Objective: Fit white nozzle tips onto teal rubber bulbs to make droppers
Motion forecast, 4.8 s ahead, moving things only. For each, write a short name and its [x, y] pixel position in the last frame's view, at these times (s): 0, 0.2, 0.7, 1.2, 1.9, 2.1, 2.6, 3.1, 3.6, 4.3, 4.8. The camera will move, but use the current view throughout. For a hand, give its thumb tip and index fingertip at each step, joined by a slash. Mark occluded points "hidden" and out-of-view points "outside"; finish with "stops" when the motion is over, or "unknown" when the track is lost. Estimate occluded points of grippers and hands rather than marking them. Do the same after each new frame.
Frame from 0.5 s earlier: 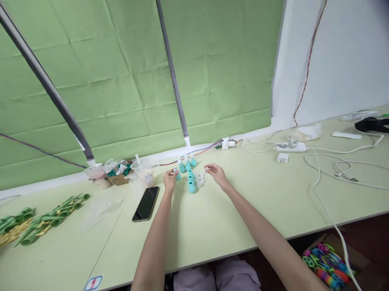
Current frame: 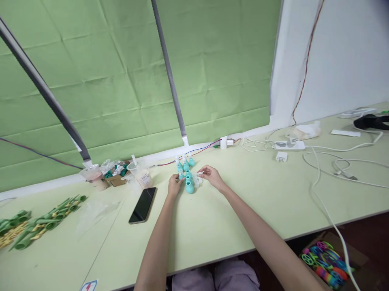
white nozzle tip: [199, 173] [198, 173] [198, 174] [192, 179] [190, 178] [190, 178] [189, 176] [190, 176] [191, 178] [193, 178] [195, 176]
left hand: [184, 178]/[182, 175] [183, 176]/[181, 174] [181, 175]/[175, 168] [188, 182]/[191, 175] [188, 182]/[190, 175] [188, 182]/[190, 176] [188, 183]/[190, 175] [189, 182]/[191, 175] [189, 182]/[190, 176] [192, 183]/[193, 177] [192, 182]/[193, 174]
right hand: [198, 175]/[200, 172] [197, 176]/[200, 173] [196, 176]/[199, 172] [192, 179]/[192, 178] [191, 180]/[190, 178] [190, 179]/[191, 178] [191, 179]/[190, 176] [192, 179]/[191, 177] [191, 179]/[191, 177] [194, 178]/[194, 176] [195, 176]/[195, 174]

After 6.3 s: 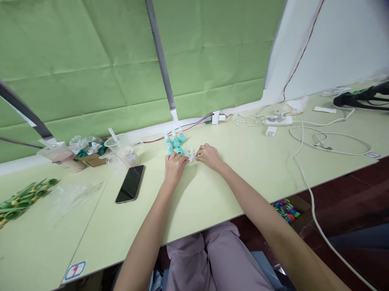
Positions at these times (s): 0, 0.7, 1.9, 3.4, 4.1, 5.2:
left hand: [189, 160]/[189, 160] [189, 160]/[188, 160] [167, 156]/[167, 156] stops

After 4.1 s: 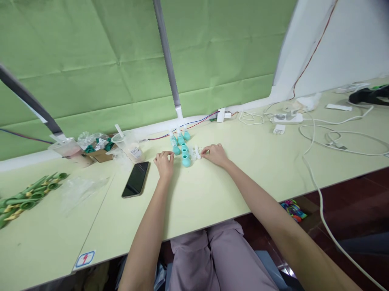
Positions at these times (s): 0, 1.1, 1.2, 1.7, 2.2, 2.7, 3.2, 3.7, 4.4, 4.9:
teal rubber bulb: [176, 150] [176, 150] [176, 150] [176, 150] [175, 149] [183, 154] [187, 157] [188, 158] [187, 157] [184, 157]
white nozzle tip: hidden hidden hidden hidden [201, 149] [191, 147] [194, 150] [194, 151] [193, 151] hidden
left hand: [173, 154]/[174, 155] [173, 154]/[174, 155] [173, 155]/[174, 155] [170, 154]/[169, 151] [174, 148]/[172, 145] [188, 155]/[186, 150] [191, 157]/[190, 153] [191, 158]/[190, 154] [190, 157]/[189, 153] [187, 156]/[186, 153]
right hand: [203, 155]/[202, 155] [201, 158]/[201, 157] [200, 158]/[201, 157] [201, 153]/[201, 152] [201, 149]/[200, 150] [193, 151]/[190, 142] [199, 151]/[194, 153] [197, 153]/[196, 154] [195, 149]/[195, 152] [210, 134]/[209, 137]

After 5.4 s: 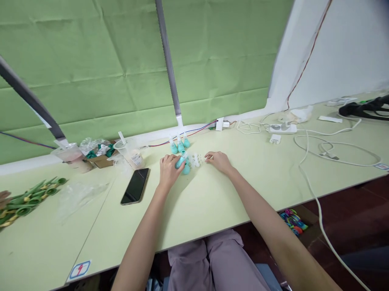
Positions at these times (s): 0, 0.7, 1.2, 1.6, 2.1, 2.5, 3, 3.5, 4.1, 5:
teal rubber bulb: [180, 162] [187, 164] [186, 161] [177, 161] [168, 160] [170, 161] [176, 158] stops
white nozzle tip: hidden [193, 159] [192, 157] [204, 147] [194, 162] [195, 162] hidden hidden hidden hidden
left hand: [184, 162]/[182, 159] [188, 165]/[187, 160] [189, 162]/[186, 161] [178, 160]/[174, 163] [171, 159]/[168, 158] [173, 160]/[170, 158] [177, 155]/[175, 154] [169, 151]/[170, 150] [165, 140]/[163, 139] [164, 156]/[163, 157]
right hand: [206, 160]/[205, 159] [194, 159]/[192, 158] [192, 159]/[191, 155] [202, 149]/[202, 146] [196, 168]/[194, 163] [195, 168]/[193, 160] [197, 159]/[195, 157] [199, 157]/[196, 158] [199, 155]/[196, 156] [203, 150]/[199, 145]

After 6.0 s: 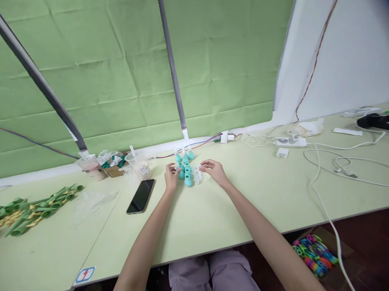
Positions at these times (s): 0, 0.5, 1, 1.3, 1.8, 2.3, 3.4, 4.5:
white nozzle tip: [199, 167] [195, 170] [189, 175] [188, 176] [188, 177] [188, 175] [191, 177] hidden
left hand: [180, 168]/[175, 164] [189, 173]/[187, 164] [187, 178]/[189, 176] [188, 179]/[188, 175] [187, 179]/[187, 177] [187, 179]/[187, 177] [189, 179]/[189, 178] [180, 175]/[178, 170]
right hand: [199, 168]/[201, 166] [196, 171]/[198, 169] [191, 175]/[190, 173] [190, 177]/[187, 175] [190, 177]/[190, 178] [190, 177]/[189, 174] [207, 177]/[206, 177] [202, 177]/[201, 175]

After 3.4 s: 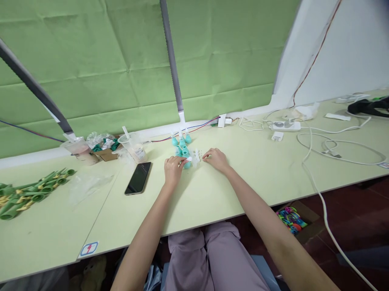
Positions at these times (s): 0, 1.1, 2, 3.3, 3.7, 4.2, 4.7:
teal rubber bulb: [178, 153] [178, 153] [177, 155] [184, 163] stops
left hand: [187, 161]/[187, 160] [177, 157]/[175, 152] [178, 157]/[176, 154] [190, 163]/[191, 156] stops
right hand: [204, 159]/[204, 159] [200, 159]/[199, 157] [201, 163]/[199, 161] [196, 156]/[195, 157] [198, 158]/[196, 159] [196, 157]/[195, 159] [199, 153]/[197, 155]

